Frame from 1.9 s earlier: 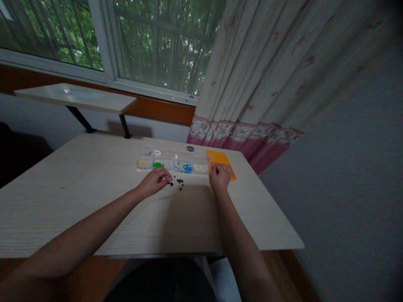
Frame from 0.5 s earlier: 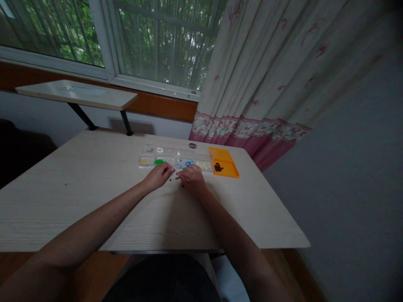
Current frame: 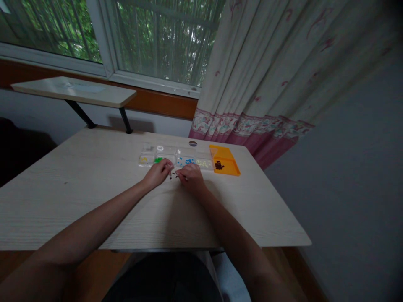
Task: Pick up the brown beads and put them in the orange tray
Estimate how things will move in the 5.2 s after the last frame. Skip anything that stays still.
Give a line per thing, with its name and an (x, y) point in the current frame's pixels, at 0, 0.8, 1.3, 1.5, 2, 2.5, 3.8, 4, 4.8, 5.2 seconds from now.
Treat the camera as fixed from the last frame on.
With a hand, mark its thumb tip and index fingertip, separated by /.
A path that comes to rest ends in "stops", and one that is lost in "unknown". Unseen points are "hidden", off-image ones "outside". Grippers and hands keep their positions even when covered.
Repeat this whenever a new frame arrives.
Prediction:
small brown bead: (173, 169) (174, 168) (180, 166) (212, 158) (224, 166) hidden hidden hidden hidden hidden
small brown bead: hidden hidden hidden hidden hidden hidden (173, 168) (175, 169) (179, 170) (227, 161)
left hand: (173, 167)/(173, 167) (175, 165)/(175, 163) (173, 163)/(174, 164) (169, 165)/(171, 164) (169, 168)/(170, 167) (172, 175)/(174, 173) (173, 167)/(171, 171) (175, 169)/(172, 173) stops
right hand: (178, 174)/(176, 174) (174, 172)/(172, 170) (183, 167)/(181, 167) (213, 159)/(211, 159) (228, 164)/(227, 164) (224, 159)/(221, 160) (178, 173)/(177, 170) (177, 173)/(175, 171) (180, 171)/(178, 170) (230, 160)/(228, 160)

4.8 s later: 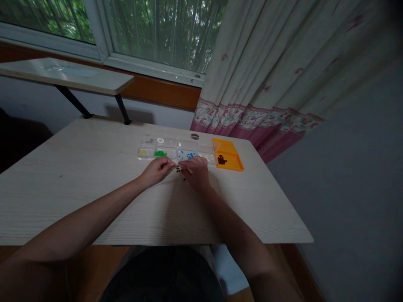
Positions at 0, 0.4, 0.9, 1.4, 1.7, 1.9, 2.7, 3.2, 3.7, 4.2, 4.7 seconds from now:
small brown bead: (179, 164) (230, 156) (227, 158) hidden hidden hidden hidden hidden hidden hidden hidden
small brown bead: hidden hidden hidden hidden hidden (176, 172) (174, 164) (181, 162) (226, 158) (225, 158) hidden
left hand: (174, 164)/(172, 169) (174, 164)/(172, 169) (173, 164)/(172, 167) (176, 174)/(178, 171) (178, 175)/(177, 172) (177, 173)/(174, 173) (175, 162)/(172, 168) (175, 163)/(174, 169) (174, 165)/(173, 171) (174, 166)/(173, 171) (176, 174)/(181, 168)
right hand: (181, 165)/(179, 164) (233, 154)/(231, 154) (231, 156)/(230, 156) (213, 155)/(212, 156) (203, 157)/(202, 158) (203, 157)/(201, 158) (175, 168)/(174, 165) (183, 164)/(180, 163) (229, 156)/(227, 156) (228, 157)/(226, 156) (214, 156)/(212, 154)

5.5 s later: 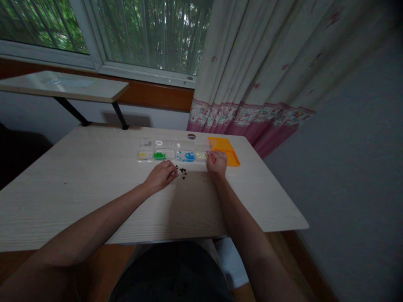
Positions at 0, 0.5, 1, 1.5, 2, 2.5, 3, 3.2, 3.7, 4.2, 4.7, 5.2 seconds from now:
small brown bead: (176, 173) (173, 166) (171, 166) (172, 166) (172, 166) (215, 152) (223, 157) hidden hidden hidden hidden hidden
small brown bead: hidden hidden hidden hidden hidden hidden hidden hidden (175, 171) (173, 162) (173, 164) (176, 165)
left hand: (177, 175)/(176, 175) (174, 165)/(173, 169) (174, 163)/(172, 158) (173, 164)/(173, 159) (173, 163)/(174, 160) (176, 168)/(178, 164) (180, 181)/(186, 177) (180, 181)/(185, 179) (176, 174)/(174, 174) (172, 161)/(172, 166) stops
right hand: (209, 154)/(207, 152) (183, 163)/(180, 162) (173, 169)/(172, 166) (174, 168)/(172, 166) (173, 167)/(173, 168) (216, 150)/(215, 151) (228, 156)/(227, 156) (228, 155)/(227, 155) (207, 154)/(205, 153) (177, 167)/(175, 162) (175, 167)/(173, 164) (177, 166)/(174, 166)

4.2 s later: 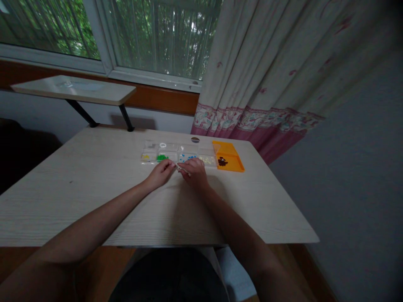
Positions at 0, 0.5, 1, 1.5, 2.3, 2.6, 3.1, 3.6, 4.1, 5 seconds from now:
small brown bead: (176, 165) (176, 167) (178, 169) (208, 155) (227, 161) hidden hidden hidden hidden hidden
left hand: (175, 165)/(174, 169) (176, 166)/(175, 171) (177, 166)/(174, 171) (176, 165)/(173, 171) (176, 166)/(174, 171) (179, 176)/(184, 170) (182, 179)/(184, 175) (181, 176)/(180, 178) (178, 167)/(176, 170) (179, 169)/(178, 166)
right hand: (179, 170)/(177, 165) (178, 170)/(175, 167) (179, 169)/(176, 169) (210, 156)/(208, 155) (230, 160)/(228, 159) (220, 156)/(218, 154) (198, 160)/(196, 159) (196, 161)/(194, 159) (181, 170)/(180, 170) (179, 171)/(179, 170)

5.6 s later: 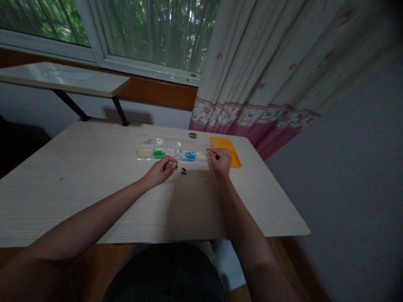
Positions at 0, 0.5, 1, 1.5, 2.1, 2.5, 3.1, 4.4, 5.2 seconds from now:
small brown bead: (208, 151) (222, 156) hidden hidden hidden hidden hidden hidden hidden
small brown bead: hidden hidden hidden (176, 170) (176, 169) (174, 165) (174, 164) (223, 153) hidden
left hand: (176, 166)/(177, 163) (173, 165)/(175, 163) (170, 165)/(173, 160) (176, 171)/(177, 167) (176, 170)/(175, 170) (174, 163)/(172, 169) (174, 163)/(173, 170) (171, 162)/(174, 166) (175, 170)/(178, 167)
right hand: (209, 151)/(208, 152) (224, 155)/(223, 156) (217, 152)/(214, 152) (196, 155)/(194, 156) (191, 157)/(189, 158) (179, 167)/(178, 165) (175, 168)/(174, 168) (224, 151)/(222, 152) (192, 157)/(191, 158)

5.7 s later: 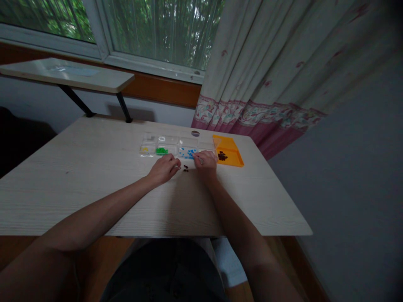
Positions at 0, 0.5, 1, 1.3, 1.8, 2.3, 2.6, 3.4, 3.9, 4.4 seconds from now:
small brown bead: (180, 165) (177, 161) (175, 159) (174, 160) (182, 158) (225, 155) (226, 155) hidden hidden hidden
small brown bead: hidden hidden hidden hidden hidden hidden hidden (184, 168) (179, 165) (176, 161)
left hand: (179, 168)/(180, 167) (178, 161)/(174, 166) (175, 156)/(171, 164) (176, 157)/(172, 165) (175, 155)/(171, 165) (176, 161)/(176, 164) (176, 162)/(178, 164) (183, 175)/(186, 171) (179, 165)/(176, 168) (177, 159)/(174, 165)
right hand: (194, 155)/(193, 156) (187, 158)/(186, 159) (176, 163)/(175, 160) (175, 164)/(174, 162) (184, 158)/(182, 159) (227, 147)/(223, 153) (224, 148)/(228, 144) (204, 154)/(202, 152) (198, 155)/(196, 154) (177, 165)/(176, 163)

